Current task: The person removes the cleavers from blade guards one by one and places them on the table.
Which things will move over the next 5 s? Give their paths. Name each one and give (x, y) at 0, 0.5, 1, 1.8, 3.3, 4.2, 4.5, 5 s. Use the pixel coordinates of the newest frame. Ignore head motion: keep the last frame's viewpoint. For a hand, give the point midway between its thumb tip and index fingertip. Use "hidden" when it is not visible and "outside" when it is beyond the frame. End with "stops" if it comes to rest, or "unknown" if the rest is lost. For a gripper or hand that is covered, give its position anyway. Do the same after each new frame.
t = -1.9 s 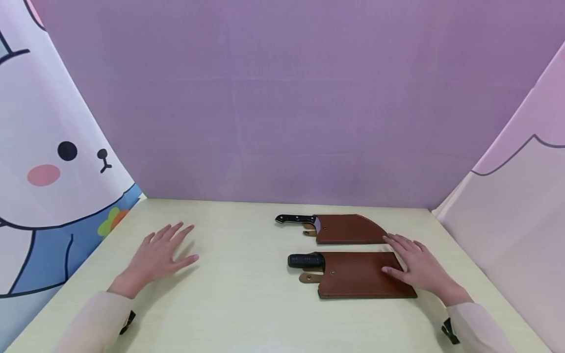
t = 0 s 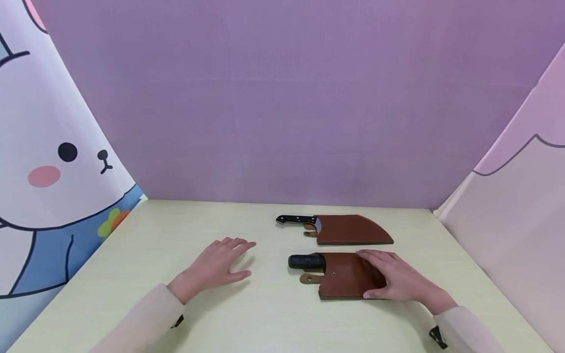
left hand: (250, 259) (271, 259) (286, 263) (305, 260) (313, 264) (312, 262) stops

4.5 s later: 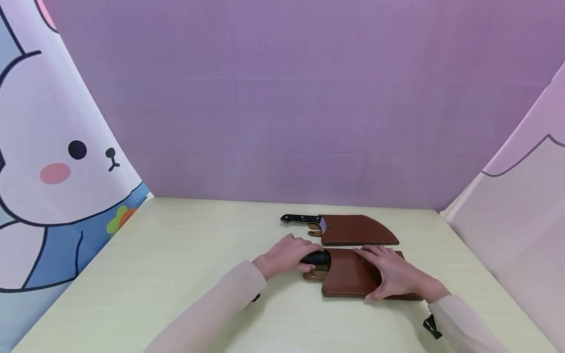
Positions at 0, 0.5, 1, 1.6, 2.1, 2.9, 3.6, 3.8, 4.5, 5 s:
left hand: (317, 260) (317, 259) (316, 258) (315, 257) (312, 257) (306, 258) (302, 256) (300, 256) (296, 255) (290, 255)

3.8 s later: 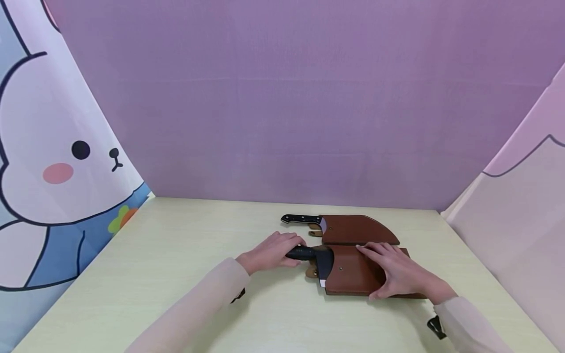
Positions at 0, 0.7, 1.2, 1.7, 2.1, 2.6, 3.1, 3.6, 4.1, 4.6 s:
black cleaver with ribbed handle: (319, 257) (318, 259) (315, 261) (313, 262) (310, 263) (307, 264) (304, 264) (300, 264) (297, 264) (295, 264)
rectangular brown leather blade guard: (364, 272) (363, 271) (366, 273) (367, 273) (369, 273) (372, 273) (373, 274) (375, 274) stops
left hand: (301, 256) (297, 255) (291, 255) (288, 254) (283, 254) (278, 254) (274, 254) (269, 255) (265, 254) (261, 253)

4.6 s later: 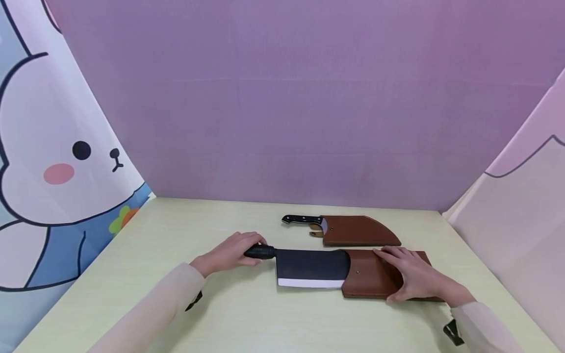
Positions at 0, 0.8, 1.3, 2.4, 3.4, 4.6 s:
black cleaver with ribbed handle: (296, 265) (292, 263) (288, 262) (268, 264) (250, 267) (254, 272)
rectangular brown leather blade guard: (380, 275) (382, 275) (383, 273) (377, 274) (368, 275) (366, 275)
left hand: (262, 254) (256, 253) (251, 253) (230, 256) (213, 259) (214, 265)
right hand: (378, 275) (382, 275) (382, 275) (377, 274) (368, 274) (364, 275)

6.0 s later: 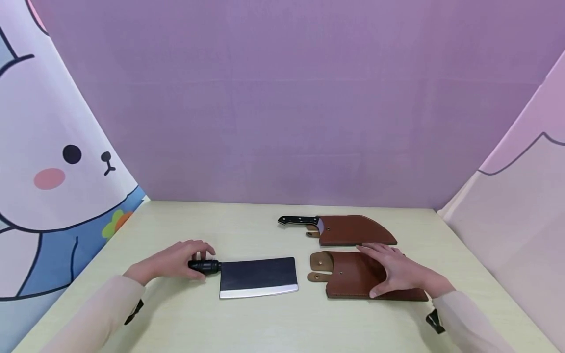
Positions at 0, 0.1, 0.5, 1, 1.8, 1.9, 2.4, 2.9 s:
left hand: (207, 268) (210, 266) (229, 257) (252, 251) (280, 230) (282, 228) (286, 222) (289, 222)
right hand: (362, 271) (362, 268) (359, 256) (356, 247) (350, 233) (349, 232) (345, 230) (343, 231)

